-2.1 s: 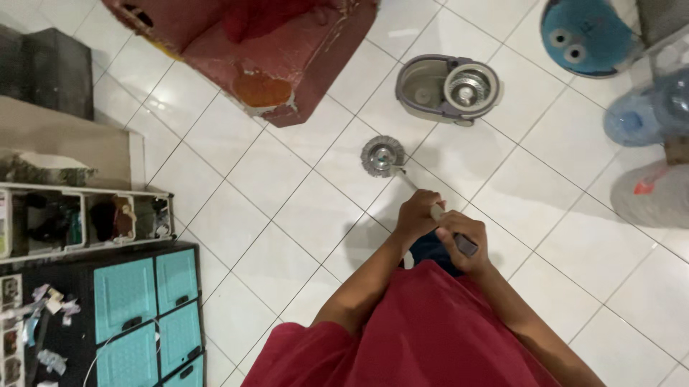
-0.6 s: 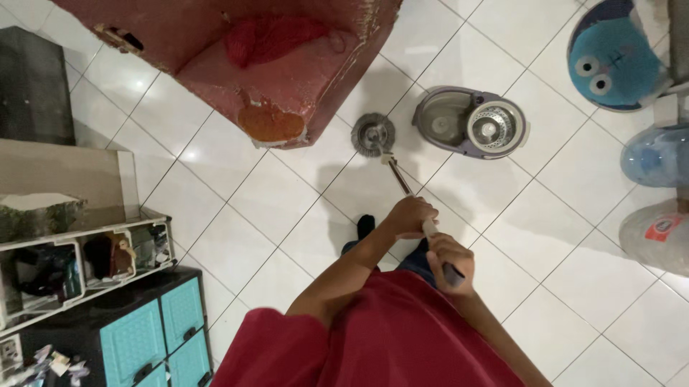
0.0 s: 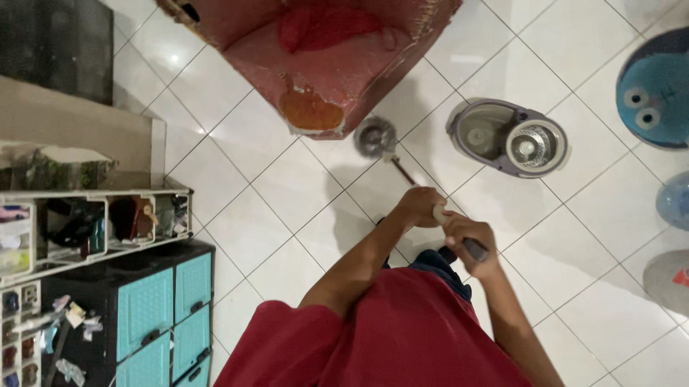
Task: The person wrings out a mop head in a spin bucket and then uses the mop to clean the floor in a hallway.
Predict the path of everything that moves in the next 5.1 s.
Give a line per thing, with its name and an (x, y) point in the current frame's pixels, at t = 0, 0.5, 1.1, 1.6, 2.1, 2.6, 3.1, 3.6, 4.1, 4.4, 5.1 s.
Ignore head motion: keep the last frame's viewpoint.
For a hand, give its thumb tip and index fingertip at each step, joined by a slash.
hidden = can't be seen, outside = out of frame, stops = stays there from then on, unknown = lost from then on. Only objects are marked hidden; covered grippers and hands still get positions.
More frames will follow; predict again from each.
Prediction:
spin mop with round grey head: (410, 180) (331, 202) (282, 221) (227, 213) (136, 159) (27, 91) outside outside outside outside outside
left hand: (440, 221)/(434, 213) (378, 216)/(370, 203) (313, 233)/(296, 222) (254, 199)/(247, 202) (178, 160)/(171, 161) (92, 103)/(86, 106) (16, 19)/(12, 24) outside outside outside outside
right hand: (446, 237)/(457, 248) (372, 239)/(375, 238) (296, 221)/(304, 223) (200, 206)/(205, 208) (87, 110)/(100, 107) outside outside outside outside outside outside

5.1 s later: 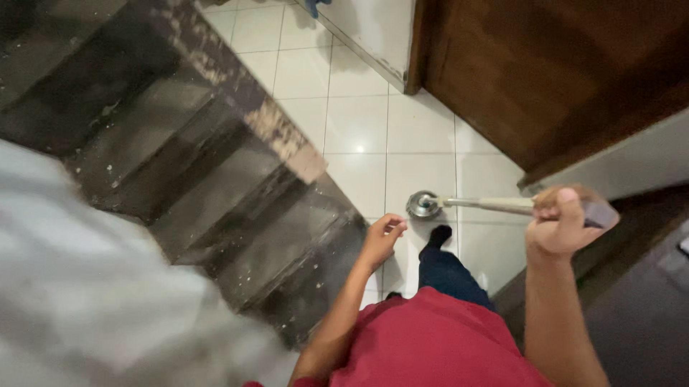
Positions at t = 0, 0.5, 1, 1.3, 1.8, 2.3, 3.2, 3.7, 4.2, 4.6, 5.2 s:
spin mop with round grey head: (487, 203) (464, 65) outside outside outside outside outside outside outside outside outside
left hand: (403, 226)/(403, 225) (407, 134)/(405, 136) (394, 81)/(394, 85) (361, 53)/(359, 57) (303, 37)/(304, 41) (262, 22)/(262, 25) outside outside outside outside outside
right hand: (568, 191)/(556, 211) (516, 31)/(518, 42) outside outside outside outside outside outside outside outside outside

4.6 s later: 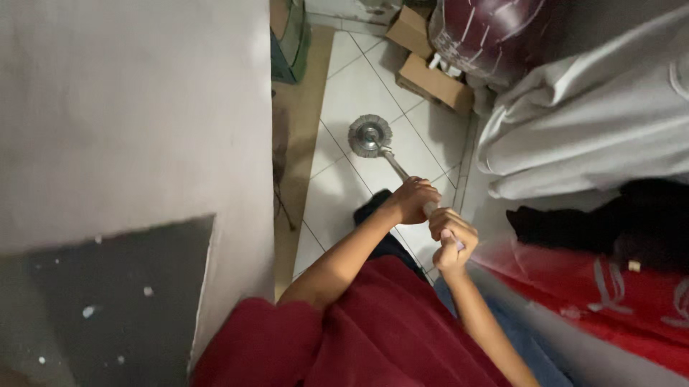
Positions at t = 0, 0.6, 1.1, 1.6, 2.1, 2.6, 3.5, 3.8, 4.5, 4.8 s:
spin mop with round grey head: (402, 173) (398, 94) (419, 90) (397, 85) (374, 108) (363, 77) (384, 86) (409, 131) (412, 141) (409, 162)
left hand: (430, 210)/(430, 207) (412, 137)/(406, 127) (440, 142)/(438, 127) (421, 135)/(411, 133) (402, 141)/(392, 147) (385, 120)/(376, 111) (370, 149)/(365, 127) (401, 177)/(408, 149) (412, 184)/(415, 177) (416, 208)/(419, 201)
right hand: (443, 228)/(439, 236) (410, 133)/(408, 146) (446, 138)/(443, 148) (422, 133)/(420, 141) (397, 162)/(399, 168) (369, 122)/(370, 127) (388, 130)/(391, 135) (417, 185)/(419, 191) (422, 199)/(420, 206) (423, 227)/(427, 236)

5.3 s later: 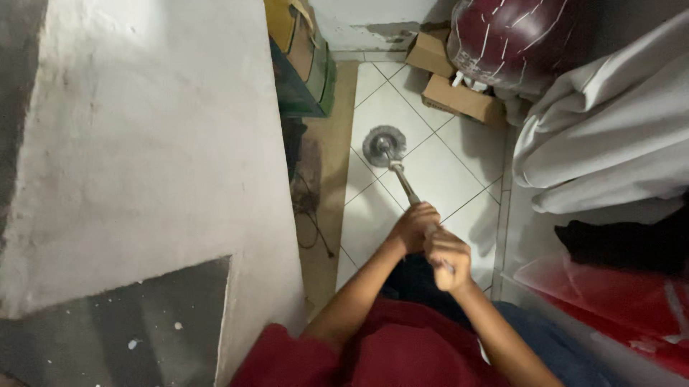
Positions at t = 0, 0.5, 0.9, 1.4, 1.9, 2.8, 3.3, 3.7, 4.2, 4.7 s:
spin mop with round grey head: (410, 193) (406, 187) (403, 205) (420, 210) (452, 227) (528, 323) (506, 269) (541, 301) (524, 265) (530, 280)
left hand: (441, 231)/(430, 230) (435, 223)/(425, 219) (436, 237)/(421, 240) (454, 241)/(440, 239) (481, 255)/(469, 255) (543, 360)/(524, 353) (506, 313)/(506, 303) (563, 351)/(541, 334) (529, 312)/(524, 303) (539, 331)/(539, 313)
right hand: (434, 255)/(440, 264) (426, 248)/(432, 257) (424, 273)/(430, 278) (442, 268)/(448, 277) (484, 293)/(474, 301) outside (512, 357)/(515, 363) outside (549, 337)/(536, 346) (558, 356)/(551, 362)

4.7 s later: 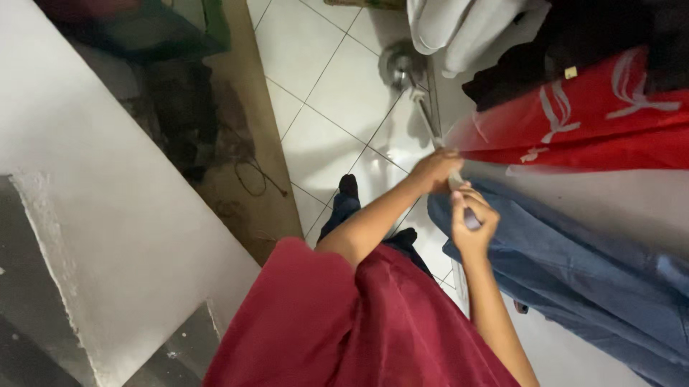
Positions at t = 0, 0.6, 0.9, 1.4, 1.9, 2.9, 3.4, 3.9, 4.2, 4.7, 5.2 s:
spin mop with round grey head: (435, 138) (449, 172) (426, 150) (402, 179) (360, 145) (306, 115) (301, 117) (316, 159) (338, 195) (405, 254) (376, 207)
left hand: (459, 186)/(456, 170) (485, 207)/(474, 203) (437, 182)/(437, 178) (447, 206)/(433, 204) (389, 171)/(390, 162) (346, 148)/(337, 147) (356, 140)/(350, 135) (363, 181)/(356, 181) (384, 219)/(370, 214) (454, 268)/(437, 265) (396, 234)/(397, 213)
right hand: (459, 193)/(456, 201) (482, 227)/(486, 240) (438, 216)/(441, 225) (446, 235)/(457, 246) (392, 201)/(389, 204) (324, 170)/(332, 179) (327, 149)/(347, 153) (342, 207)/(352, 221) (372, 262)/(380, 267) (451, 320)/(462, 334) (406, 262)/(409, 270)

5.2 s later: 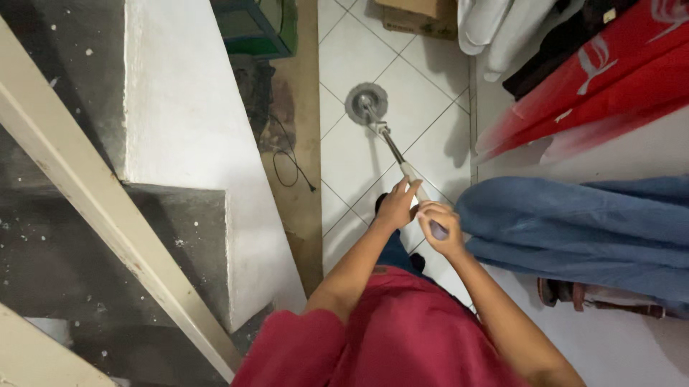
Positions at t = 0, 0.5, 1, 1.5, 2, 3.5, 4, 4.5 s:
spin mop with round grey head: (402, 162) (429, 192) (443, 194) (456, 193) (465, 207) (422, 233) (384, 196) (384, 231)
left hand: (417, 206)/(421, 181) (464, 219)/(449, 221) (468, 235)/(459, 230) (481, 247)/(472, 239) (462, 265)/(466, 255) (459, 270)/(449, 266) (414, 222)/(409, 217) (428, 249)/(413, 251)
right hand: (423, 211)/(425, 220) (443, 259)/(454, 258) (473, 266)/(472, 271) (482, 277)/(482, 282) (468, 293)/(467, 294) (467, 317)/(472, 316) (410, 260)/(414, 264) (422, 303)/(425, 301)

